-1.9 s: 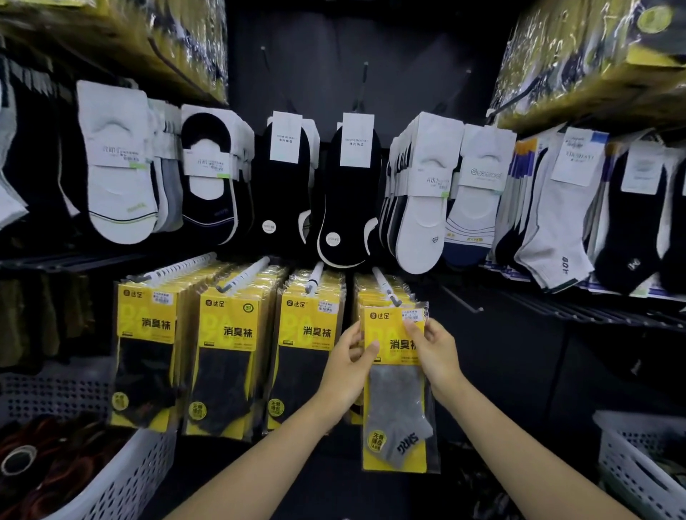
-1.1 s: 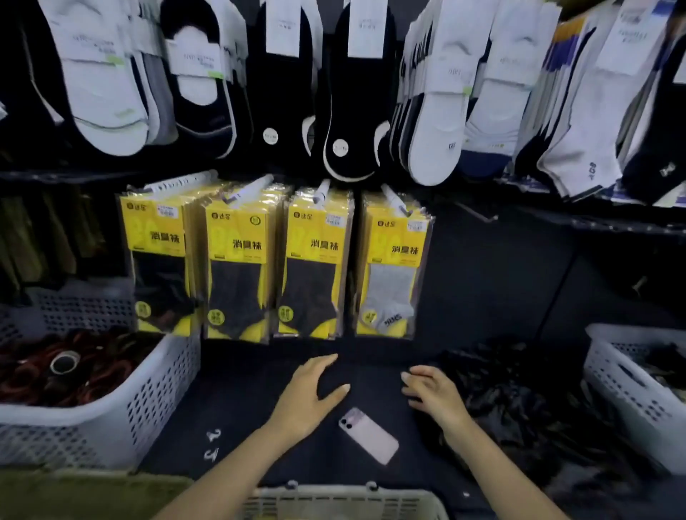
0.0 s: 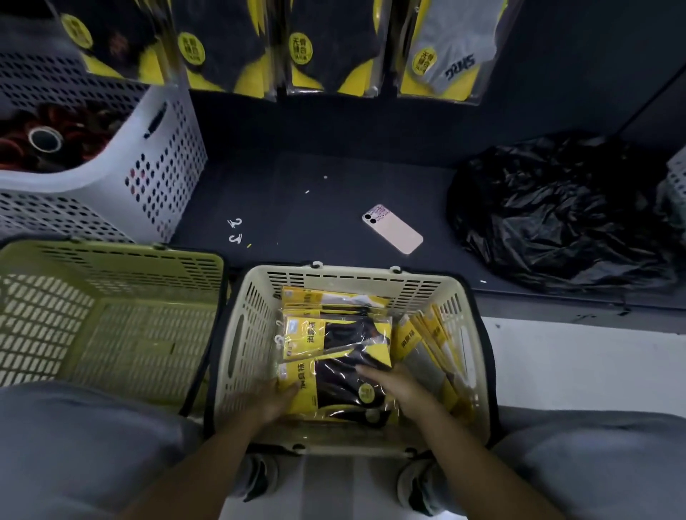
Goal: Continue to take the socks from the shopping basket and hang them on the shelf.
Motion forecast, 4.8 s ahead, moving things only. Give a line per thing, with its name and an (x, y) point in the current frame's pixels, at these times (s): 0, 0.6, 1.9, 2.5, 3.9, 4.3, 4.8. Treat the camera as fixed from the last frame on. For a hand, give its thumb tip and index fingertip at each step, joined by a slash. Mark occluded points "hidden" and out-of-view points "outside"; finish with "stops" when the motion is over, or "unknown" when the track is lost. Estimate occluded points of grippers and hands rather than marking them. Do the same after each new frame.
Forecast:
black socks in yellow pack: (334, 384) (358, 231) outside outside outside hidden hidden
black socks in yellow pack: hidden hidden hidden hidden (331, 53) (353, 59) (440, 94)
left hand: (301, 379)/(285, 379) (312, 215)/(312, 215) outside outside outside outside outside
right hand: (355, 368)/(364, 369) (407, 251)/(408, 249) outside outside outside outside outside

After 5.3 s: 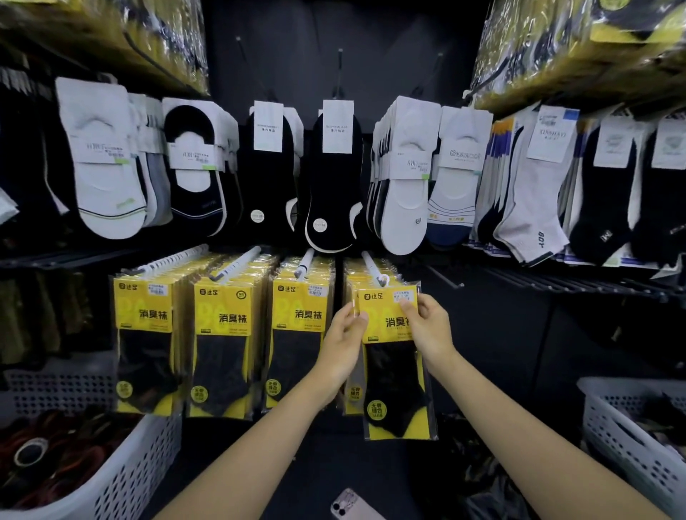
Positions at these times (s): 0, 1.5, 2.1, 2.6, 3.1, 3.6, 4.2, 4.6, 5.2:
black socks in yellow pack: (393, 361) (381, 338) stops
plain gray socks in yellow pack: hidden outside outside outside (392, 461) (471, 385) (445, 350) (451, 303) (451, 303)
black socks in yellow pack: hidden hidden hidden hidden hidden (377, 379) (383, 381) (406, 403) (434, 415)
white socks in yellow pack: hidden hidden hidden hidden hidden (319, 307) (326, 306) (349, 316) (368, 374)
left hand: (366, 311)/(354, 298) outside outside (317, 506)/(336, 508) (370, 382)/(371, 383) (336, 311)/(344, 315) (344, 312)/(350, 314) (368, 325)/(374, 326) (390, 334)/(392, 332)
right hand: (402, 299)/(400, 296) outside outside outside (410, 389)/(415, 371) (496, 328)/(490, 325) (461, 309)/(473, 322) (432, 322)/(428, 321) (445, 328)/(446, 321)

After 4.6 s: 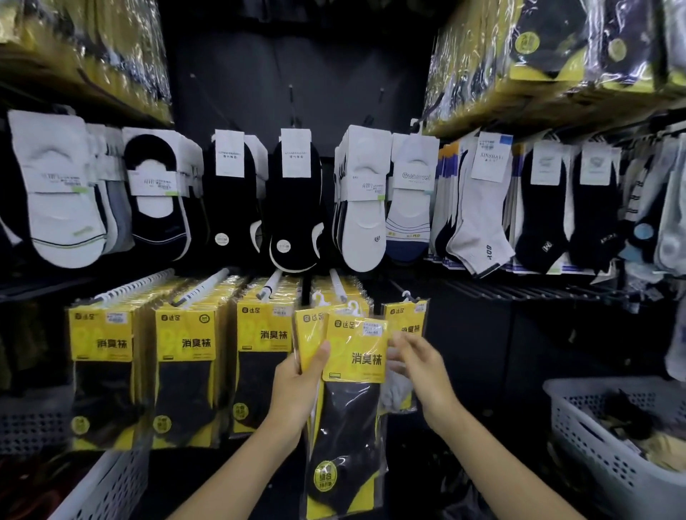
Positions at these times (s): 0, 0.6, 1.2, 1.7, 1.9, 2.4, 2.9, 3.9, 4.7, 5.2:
black socks in yellow pack: (348, 415) (373, 425) (351, 443) (401, 425) (433, 387) (403, 362) (409, 313) (409, 313) hidden hidden
white socks in yellow pack: (309, 335) (328, 391) (322, 389) (339, 407) (336, 397) (337, 391) (384, 410) (399, 415) (405, 363) (398, 386)
left hand: (327, 342)/(333, 343) (349, 350)/(351, 347) (343, 355)/(347, 349) (335, 341)/(342, 349) (326, 334)/(333, 336) (328, 330)/(335, 332) (385, 350)/(390, 349) (398, 339)/(403, 332) (393, 355)/(376, 339) outside
right hand: (390, 335)/(388, 335) (399, 341)/(402, 333) (390, 330)/(391, 341) (427, 346)/(426, 341) (443, 320)/(442, 314) (416, 315)/(428, 315) (405, 340)/(395, 338) (416, 321)/(411, 321) (428, 330)/(441, 329) outside

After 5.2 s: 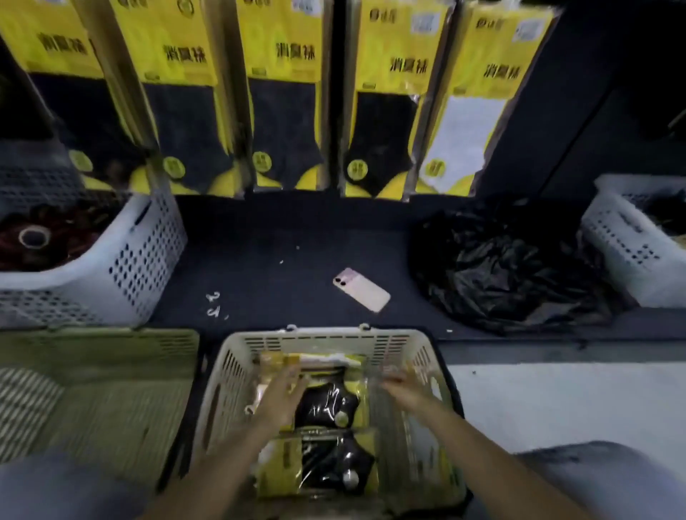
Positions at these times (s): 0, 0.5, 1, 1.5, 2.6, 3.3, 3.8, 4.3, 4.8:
black socks in yellow pack: (318, 463) (317, 460) (321, 421) (331, 291) (548, 149) (498, 92) outside stops
black red-logo socks in yellow pack: hidden hidden hidden hidden (405, 154) (400, 129) (406, 168) (432, 166) (430, 178)
black gold-lettered socks in yellow pack: hidden hidden hidden hidden hidden hidden (346, 100) (351, 107) (369, 113)
left hand: (306, 382)/(304, 372) (277, 446)/(253, 436) (296, 424)/(273, 430) (304, 280)/(309, 281) (397, 72)/(404, 72) (390, 38)/(394, 45) (417, 78)/(403, 82) (407, 63)/(402, 67) (432, 72)/(422, 68)
right hand: (377, 380)/(377, 378) (352, 465)/(362, 462) (337, 397)/(351, 396) (386, 297)/(384, 287) (558, 102)/(550, 95) (510, 61)/(518, 80) (447, 65)/(442, 68) (478, 73)/(473, 71) (495, 18)/(499, 43)

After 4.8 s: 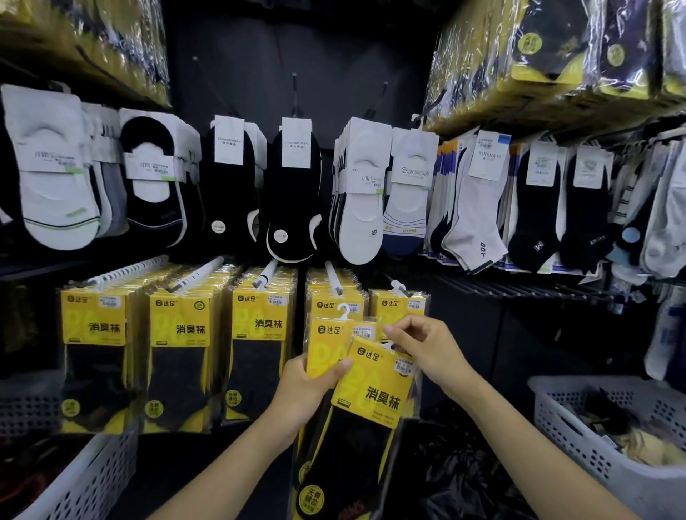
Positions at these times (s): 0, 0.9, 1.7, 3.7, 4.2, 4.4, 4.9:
black red-logo socks in yellow pack: (354, 434) (415, 368) (409, 318) hidden hidden hidden hidden
black gold-lettered socks in yellow pack: (325, 348) (332, 395) (372, 410) (389, 397) stops
left hand: (349, 357)/(345, 350) (326, 331)/(332, 336) (374, 342)/(377, 344) unknown
right hand: (382, 326)/(388, 338) (425, 301)/(422, 301) (388, 345)/(379, 344) outside outside outside outside

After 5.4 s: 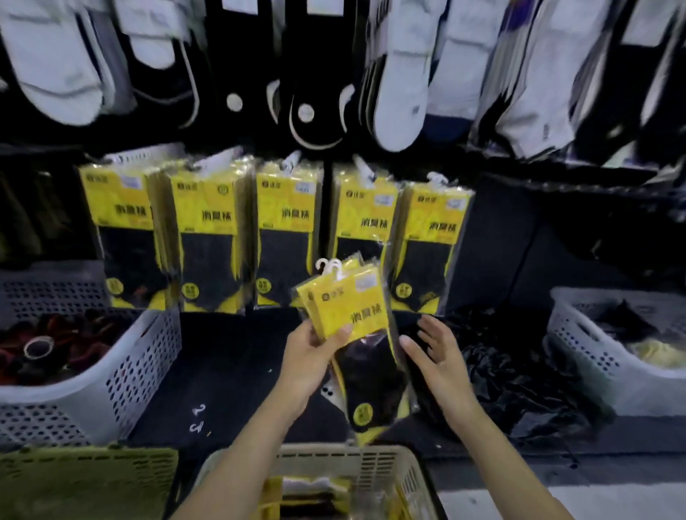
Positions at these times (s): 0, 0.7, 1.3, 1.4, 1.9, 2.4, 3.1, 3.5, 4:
black red-logo socks in yellow pack: (362, 352) (464, 288) (478, 243) (462, 239) (464, 174) (464, 174) hidden hidden hidden
white socks in yellow pack: hidden (501, 209) (429, 212) (428, 211) (442, 206) (482, 253) (460, 230) (482, 150) (482, 150)
black small-logo socks in yellow pack: hidden (391, 236) (339, 207) (337, 204) (346, 206) (380, 269) (376, 268) (401, 290) (450, 268)
left hand: (347, 328)/(344, 318) (403, 233)/(409, 235) (357, 215)/(360, 212) (355, 213)/(358, 210) (364, 215)/(366, 210) (377, 213)/(383, 217) (376, 212)/(383, 218) (409, 234)/(412, 231) (446, 218)/(425, 205)
right hand: (401, 339)/(418, 312) (465, 258)/(453, 252) (462, 215)/(456, 206) (450, 215)/(446, 207) (447, 219)/(439, 227) (465, 231)/(454, 227) (452, 212)/(458, 217) (436, 221)/(426, 223) (474, 210)/(476, 205)

